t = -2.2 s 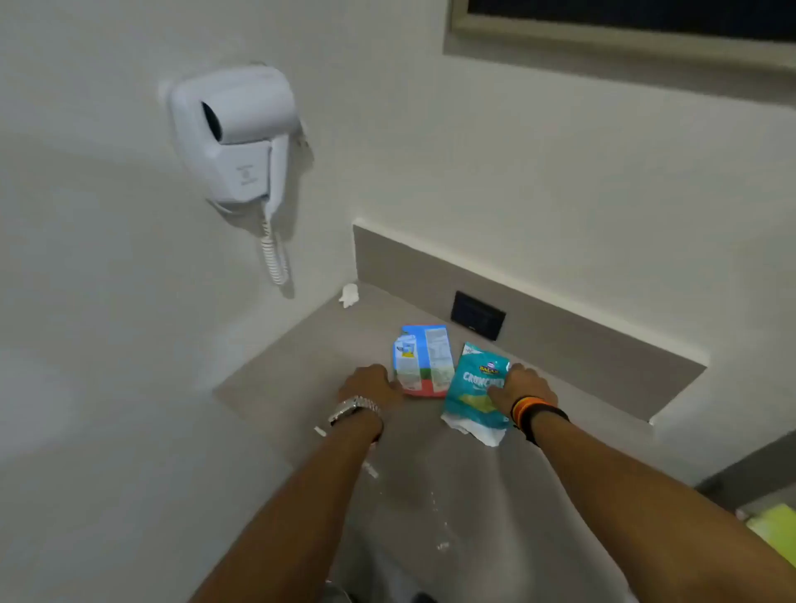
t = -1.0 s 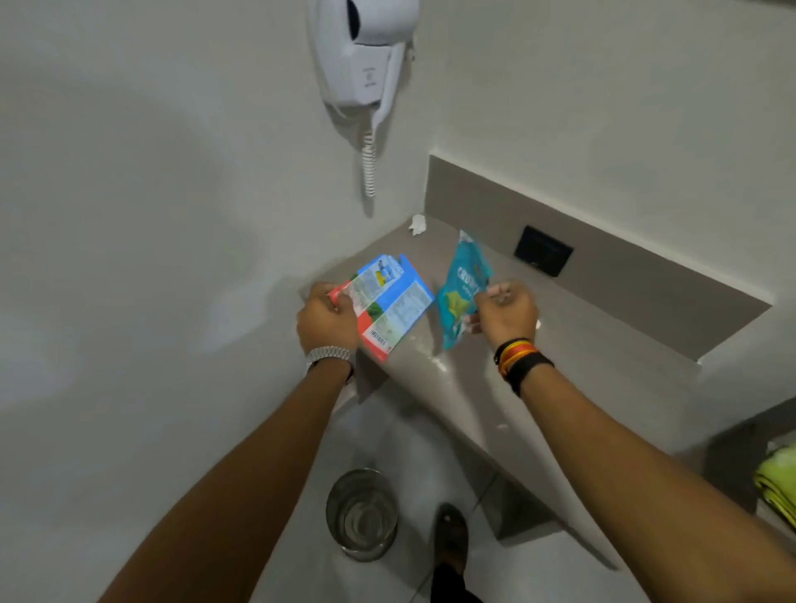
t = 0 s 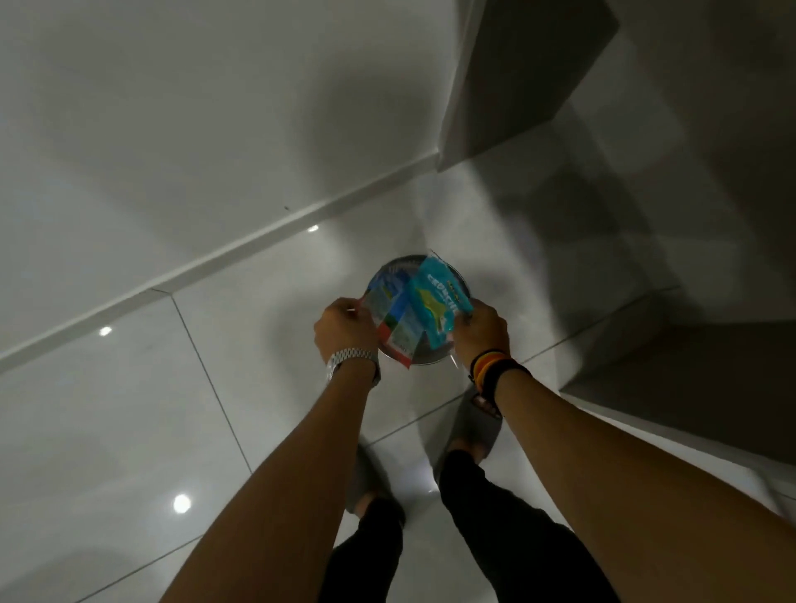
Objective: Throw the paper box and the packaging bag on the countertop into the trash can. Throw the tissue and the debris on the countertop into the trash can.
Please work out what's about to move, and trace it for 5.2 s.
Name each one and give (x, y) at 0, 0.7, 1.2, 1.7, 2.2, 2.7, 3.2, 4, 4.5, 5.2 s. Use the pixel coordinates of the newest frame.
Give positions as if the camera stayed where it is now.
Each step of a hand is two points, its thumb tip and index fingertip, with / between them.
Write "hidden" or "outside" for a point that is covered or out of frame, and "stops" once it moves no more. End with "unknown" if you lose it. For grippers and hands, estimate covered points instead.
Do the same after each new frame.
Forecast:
blue and red paper box: (393, 316) (371, 385) (371, 385) (371, 385) (371, 385) (371, 385) (371, 385) hidden hidden hidden
larger white tissue: outside outside outside outside outside outside (504, 259) (430, 324) (419, 323) (419, 323)
small crumpled white tissue: outside outside outside outside outside hidden (585, 27) (400, 312) hidden hidden
left hand: (360, 307)/(363, 304) (365, 12)/outside unknown
right hand: (462, 314)/(457, 310) (458, 217)/outside unknown

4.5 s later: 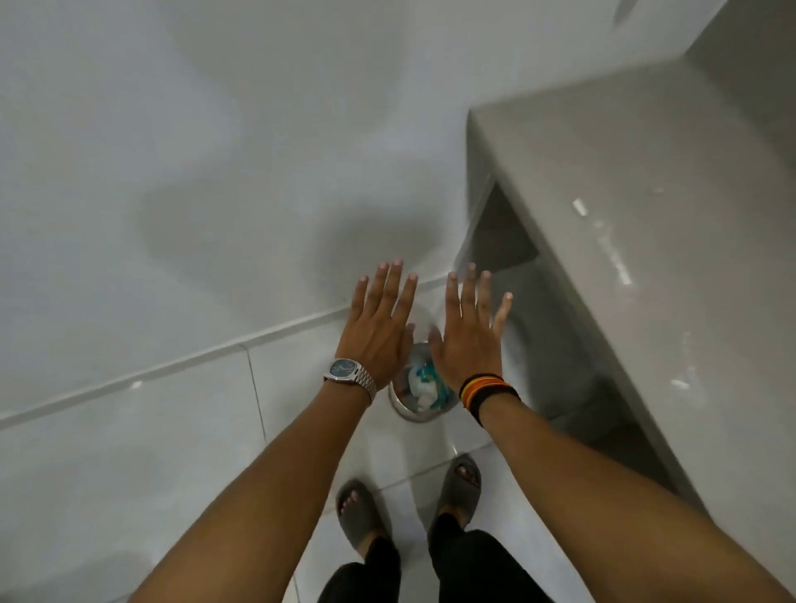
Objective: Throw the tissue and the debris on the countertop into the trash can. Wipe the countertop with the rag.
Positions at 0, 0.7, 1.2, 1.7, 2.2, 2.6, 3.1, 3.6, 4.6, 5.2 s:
small white stick of debris: (580, 208) (580, 208) (541, 231) (495, 260) (447, 289) (400, 382) hidden hidden hidden hidden
left hand: (413, 320)/(409, 271) (569, 203)/(580, 196) (572, 206)/(570, 209) (565, 195)/(554, 195) (448, 293)/(445, 289) (409, 375)/(407, 376) (411, 369)/(406, 351) (468, 235)/(471, 166) outside outside
right hand: (435, 323)/(462, 272) (686, 224)/(669, 223) (668, 194)/(658, 195) (666, 223)/(671, 214) (502, 296)/(495, 301) (449, 370)/(443, 377) (444, 351)/(447, 339) (502, 246)/(558, 183) outside outside

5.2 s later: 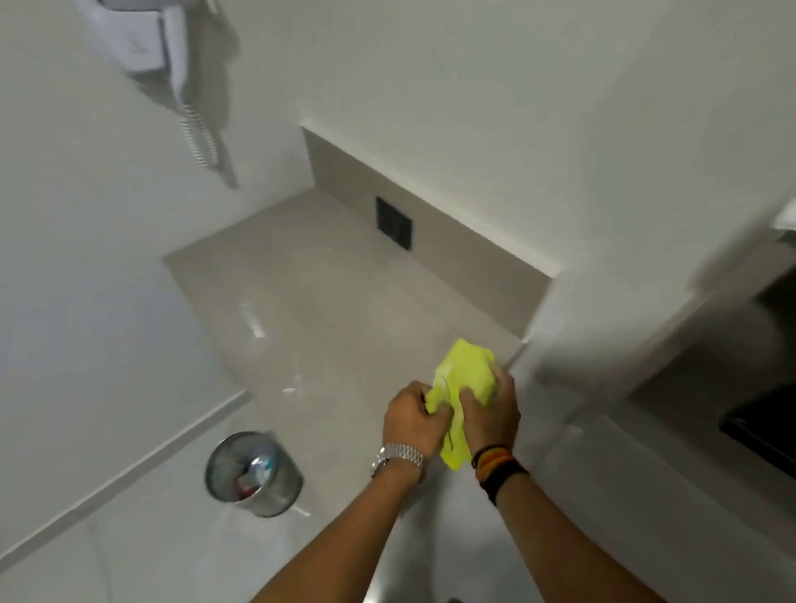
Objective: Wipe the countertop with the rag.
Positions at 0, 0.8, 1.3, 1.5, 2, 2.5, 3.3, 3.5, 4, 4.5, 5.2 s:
yellow-green rag: (460, 392) (373, 381) (373, 381) (373, 381) (373, 381) (373, 381) (351, 423) (326, 405) (277, 314) (142, 343) (372, 360)
round metal trash can: (252, 472) (252, 472) (252, 472) (252, 472) (203, 457) (131, 438) (209, 478) (203, 469) (203, 401) (181, 373) (220, 397)
left hand: (440, 404)/(430, 406) (142, 362)/(118, 332) (180, 454)/(157, 444) (213, 468)/(196, 469) (149, 457)/(161, 471) (45, 442)/(68, 466) (134, 483)/(145, 512) (131, 472)/(141, 500) (142, 395)/(150, 416) (114, 370)/(128, 393) (163, 390)/(174, 419)
right hand: (457, 390)/(481, 364) (160, 354)/(164, 309) (215, 427)/(220, 403) (259, 446)/(269, 423) (223, 423)/(225, 423) (179, 358)/(198, 339) (323, 416)/(366, 399) (295, 402)/(335, 382) (261, 300)/(281, 290) (144, 338)/(150, 321) (371, 347)/(393, 334)

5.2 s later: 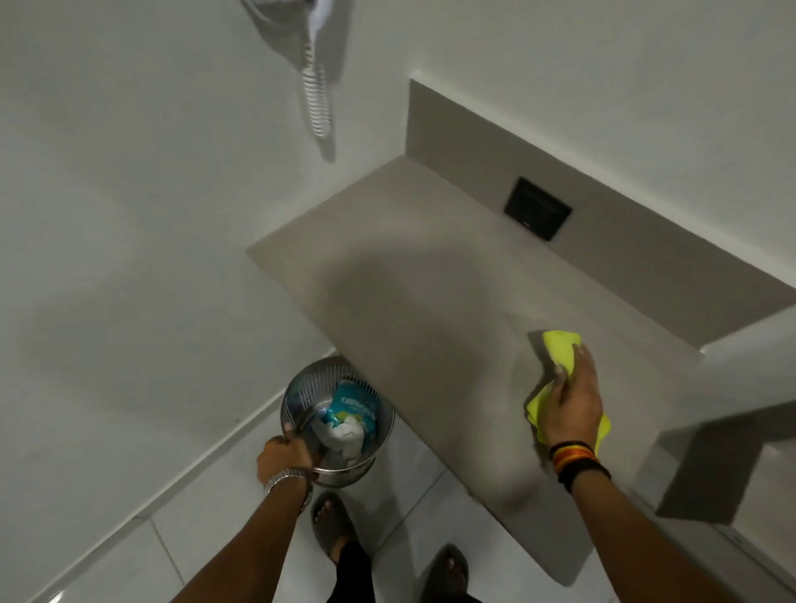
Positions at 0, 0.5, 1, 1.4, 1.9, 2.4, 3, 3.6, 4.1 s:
yellow-green rag: (563, 388) (456, 347) (249, 340) (238, 380) (331, 455) (320, 484) (181, 515) (510, 492) outside
round metal trash can: (337, 418) (345, 430) (277, 404) (265, 423) (336, 459) (342, 482) (349, 487) stops
left hand: (288, 423)/(300, 452) (293, 435)/(306, 460) (219, 412)/(240, 438) (212, 438)/(235, 463) (301, 476)/(314, 494) (301, 490)/(307, 509) (199, 457)/(208, 447) (467, 453)/(465, 444) (761, 553)/(745, 538)
right hand: (559, 372)/(574, 353) (440, 335)/(451, 315) (265, 341)/(258, 316) (259, 383)/(248, 361) (335, 443)/(335, 429) (328, 469)/(323, 454) (241, 475)/(279, 422) (556, 462)/(551, 426) outside

